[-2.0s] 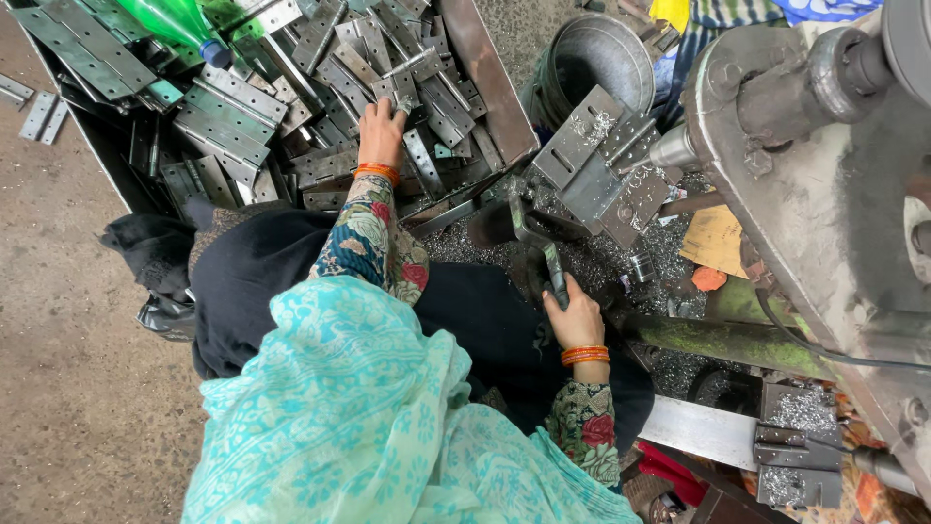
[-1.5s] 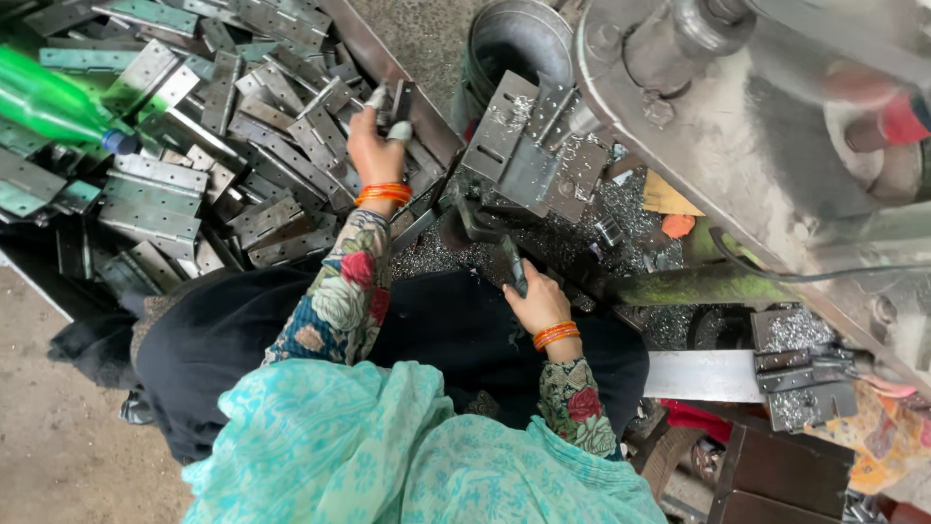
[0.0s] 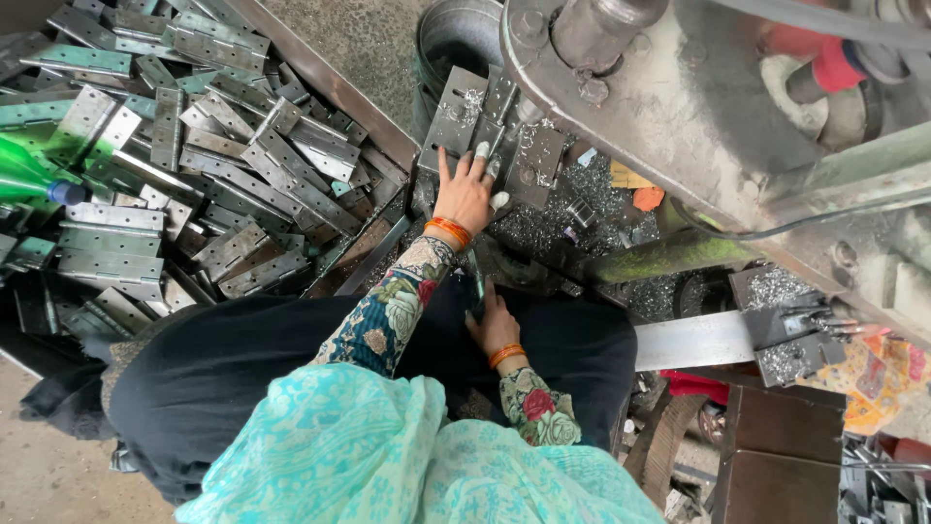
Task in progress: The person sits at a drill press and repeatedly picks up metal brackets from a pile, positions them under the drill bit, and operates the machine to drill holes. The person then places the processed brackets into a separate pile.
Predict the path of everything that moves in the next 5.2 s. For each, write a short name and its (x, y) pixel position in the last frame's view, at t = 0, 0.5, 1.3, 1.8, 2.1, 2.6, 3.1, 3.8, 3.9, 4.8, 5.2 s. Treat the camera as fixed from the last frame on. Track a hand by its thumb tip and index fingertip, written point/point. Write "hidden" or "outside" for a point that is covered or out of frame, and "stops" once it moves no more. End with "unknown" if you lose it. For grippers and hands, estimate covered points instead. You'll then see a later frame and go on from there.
drill press feed lever: (474, 277) (474, 264) (476, 270) (474, 271) (470, 270) (484, 244) (494, 270) (494, 270) (494, 270) (475, 274) (478, 262)
steel hinge bracket: (492, 143) (489, 126) (499, 114) (500, 110) (502, 104) (484, 162) (503, 191) (487, 163) (488, 157) (494, 131) (499, 111)
left hand: (490, 192)/(485, 174) (474, 170)/(471, 164) (483, 166)/(481, 158) (482, 153)/(479, 146) (485, 148)/(481, 137) (456, 212)/(457, 199) (469, 198)/(465, 184) (476, 213)/(466, 190) (480, 204)/(471, 183) (480, 176)/(477, 162) (487, 160)/(487, 150)
right hand: (465, 315)/(490, 276) (471, 302)/(493, 263) (468, 308)/(491, 276) (467, 305)/(489, 272) (465, 300)/(487, 269) (478, 277)/(499, 249) (522, 227)/(540, 200) (485, 222)/(487, 191) (487, 247)/(497, 214) (468, 306)/(490, 271) (472, 295)/(489, 257)

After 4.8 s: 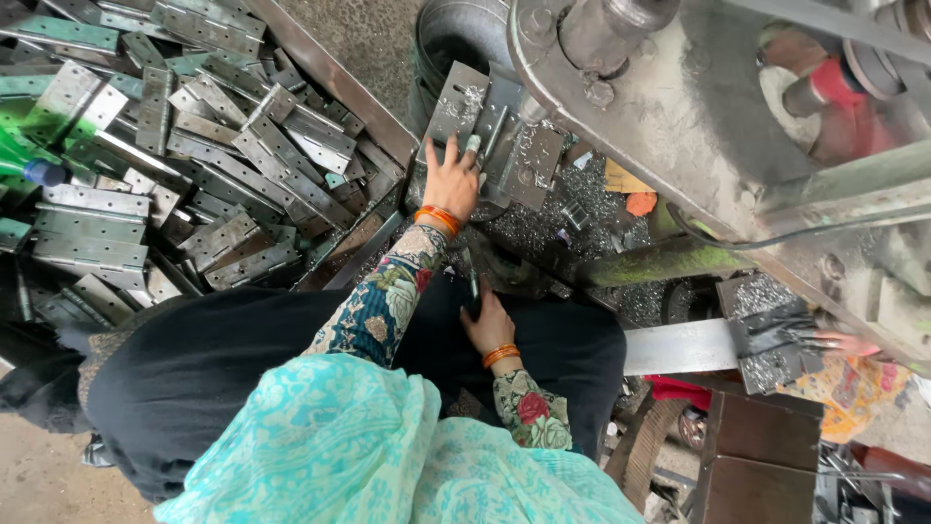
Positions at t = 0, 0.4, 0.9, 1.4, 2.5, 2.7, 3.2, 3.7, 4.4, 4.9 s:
drill press feed lever: (470, 277) (474, 265) (478, 261) (472, 279) (472, 259) (474, 259) (477, 256) (475, 255) (478, 252) (477, 270)
steel hinge bracket: (495, 134) (499, 114) (494, 115) (496, 108) (496, 108) (496, 108) (496, 108) hidden hidden hidden
steel hinge bracket: hidden hidden hidden hidden (332, 189) (374, 124) (490, 163) (491, 137) (489, 123) (492, 135)
left hand: (478, 178)/(475, 164) (486, 163)/(485, 152) (481, 173)/(479, 160) (471, 169)/(465, 155) (330, 200)/(337, 193) (381, 152)/(363, 130) (472, 230)/(476, 200) (465, 200)/(481, 195) (466, 177)/(462, 170) (473, 172)/(473, 165)
right hand: (462, 309)/(485, 273) (467, 298)/(485, 260) (474, 295)/(491, 264) (463, 306)/(485, 271) (470, 289)/(488, 257) (469, 289)/(487, 255) (468, 288)/(489, 257) (468, 287)/(490, 254) (472, 286)/(490, 256) (470, 294)/(489, 261)

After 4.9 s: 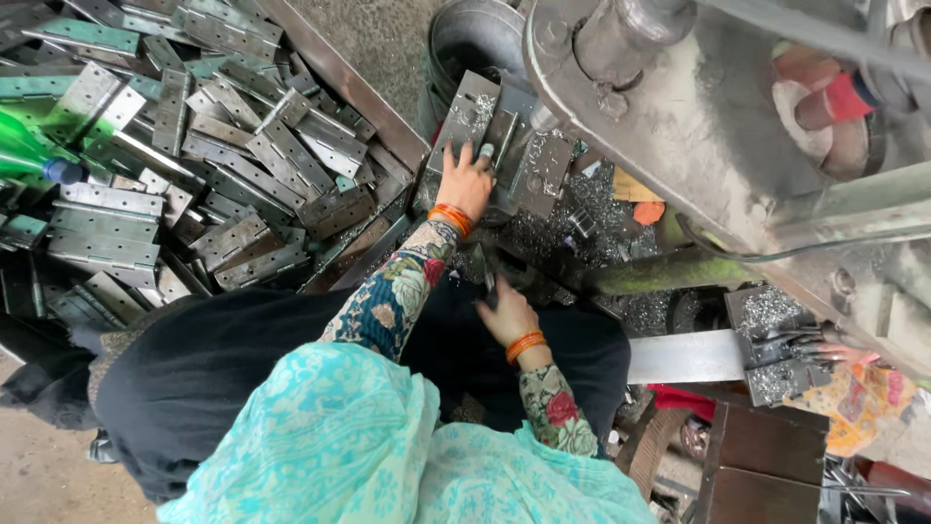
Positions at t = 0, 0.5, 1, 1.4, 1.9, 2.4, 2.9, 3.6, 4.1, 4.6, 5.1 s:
drill press feed lever: (487, 274) (485, 273) (481, 284) (488, 266) (476, 286) (488, 251) (490, 252) (501, 274) (501, 274) (494, 254) (486, 277)
steel hinge bracket: (505, 141) (507, 127) (506, 123) (509, 121) (514, 118) (505, 107) (503, 141) (495, 205) (504, 180) (499, 165) (501, 158)
left hand: (485, 178)/(485, 170) (488, 172)/(492, 155) (481, 180)/(486, 169) (490, 177)/(491, 165) (494, 167)/(496, 152) (479, 182)/(473, 173) (483, 194)/(476, 182) (467, 208)/(467, 193) (465, 172)/(462, 144) (470, 204)/(479, 193) (480, 196)/(482, 183)
right hand: (480, 297)/(499, 265) (472, 297)/(492, 269) (470, 306)/(492, 277) (480, 298)/(498, 266) (466, 316)/(489, 284) (478, 285)/(500, 260) (478, 290)/(502, 261) (510, 244)/(526, 219) (514, 218)/(517, 197) (491, 277)/(508, 242) (478, 308)/(502, 272)

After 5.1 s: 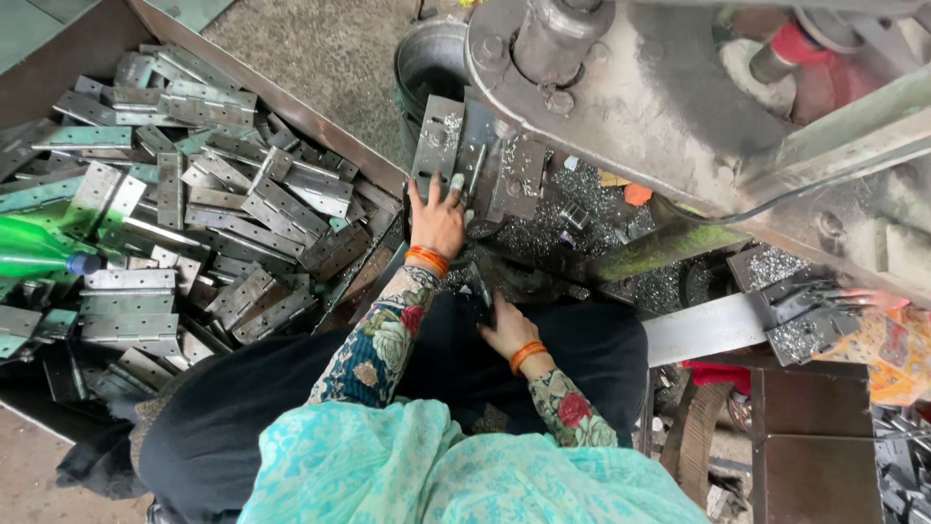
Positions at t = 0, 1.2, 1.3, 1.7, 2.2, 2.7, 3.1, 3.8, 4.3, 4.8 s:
drill press feed lever: (482, 291) (479, 285) (480, 273) (478, 304) (466, 271) (470, 274) (480, 280) (481, 272) (476, 304) (478, 285)
steel hinge bracket: (473, 175) (478, 144) (475, 135) (475, 131) (474, 132) (474, 132) (474, 132) (474, 132) (474, 132) hidden
steel hinge bracket: hidden hidden hidden hidden (266, 208) (309, 192) (388, 192) (484, 194) (466, 169) (472, 161)
left hand: (460, 214)/(460, 201) (471, 199)/(467, 184) (473, 187)/(462, 178) (469, 189)/(467, 175) (308, 240)/(294, 216) (310, 226)/(315, 216) (370, 206)/(382, 196) (465, 227)/(471, 204) (461, 221)/(468, 205) (462, 199)/(458, 193)
right hand: (479, 323)/(497, 284) (476, 313)/(491, 286) (479, 310)/(494, 285) (476, 334)/(492, 298) (471, 302)/(483, 275) (475, 310)/(488, 275) (479, 309)/(494, 272) (479, 304)/(495, 270) (469, 334)/(489, 295) (475, 314)/(491, 279)

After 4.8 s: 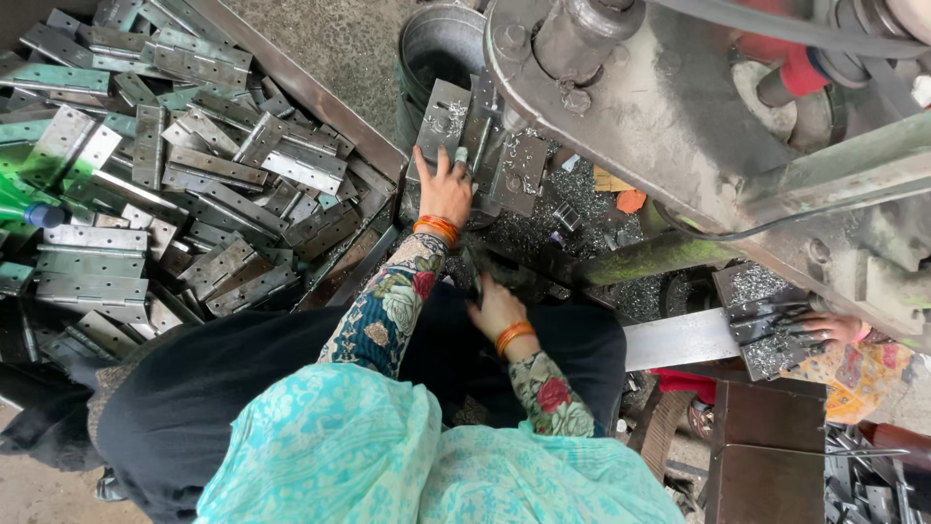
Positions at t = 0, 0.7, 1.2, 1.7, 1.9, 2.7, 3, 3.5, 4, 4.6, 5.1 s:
steel hinge bracket: (482, 148) (482, 133) (488, 133) (487, 120) (493, 115) (473, 174) (470, 189) (504, 183) (476, 171) (479, 162) (477, 138)
left hand: (466, 186)/(462, 180) (473, 174)/(471, 165) (469, 185)/(474, 169) (472, 173)/(475, 155) (477, 159)/(479, 143) (448, 222)/(446, 210) (453, 212)/(453, 199) (457, 183)/(457, 176) (459, 227)/(458, 201) (463, 199)/(462, 184) (470, 185)/(467, 172)
right hand: (467, 303)/(486, 269) (462, 315)/(483, 281) (473, 303)/(490, 272) (474, 297)/(489, 272) (466, 315)/(485, 282) (470, 293)/(489, 267) (470, 290)/(484, 268) (537, 192)/(543, 181) (474, 230)/(476, 198) (467, 308)/(486, 271) (463, 313)/(482, 280)

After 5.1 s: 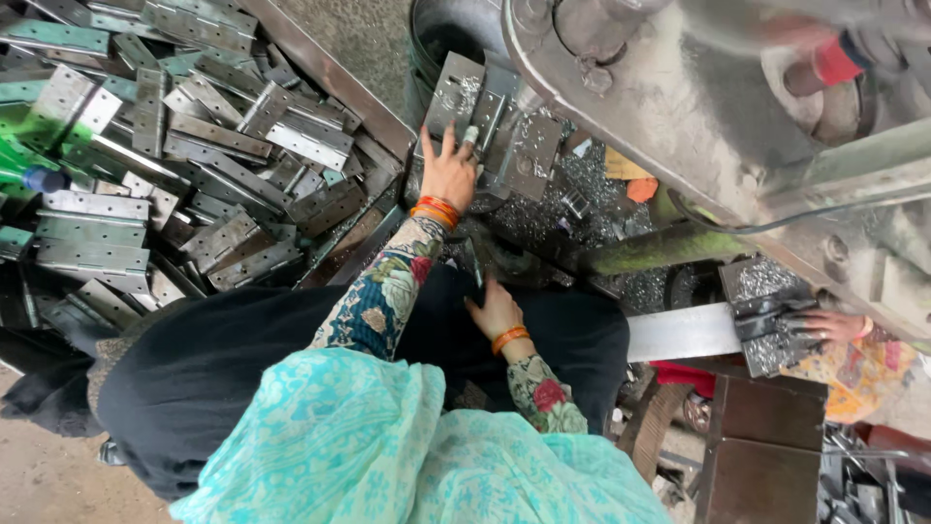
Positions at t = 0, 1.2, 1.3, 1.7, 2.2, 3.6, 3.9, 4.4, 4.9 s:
drill press feed lever: (476, 274) (473, 287) (479, 275) (472, 249) (478, 252) (484, 257) (489, 256) (486, 254) (483, 275)
steel hinge bracket: hidden hidden hidden hidden hidden (216, 96) (417, 138) (483, 171) (491, 153)
left hand: (481, 173)/(478, 160) (485, 163)/(477, 149) (462, 163)/(458, 148) (280, 171)/(268, 141) (234, 153)/(236, 150) (221, 136)/(220, 106) (390, 133)/(379, 98) (459, 225)/(458, 199) (467, 196)/(474, 174)
right hand: (468, 302)/(489, 270) (464, 313)/(484, 282) (471, 300)/(489, 268) (477, 278)/(494, 246) (482, 280)/(494, 250) (484, 289)/(498, 255) (480, 281)/(499, 250) (477, 283)/(497, 250) (476, 302)/(497, 266)

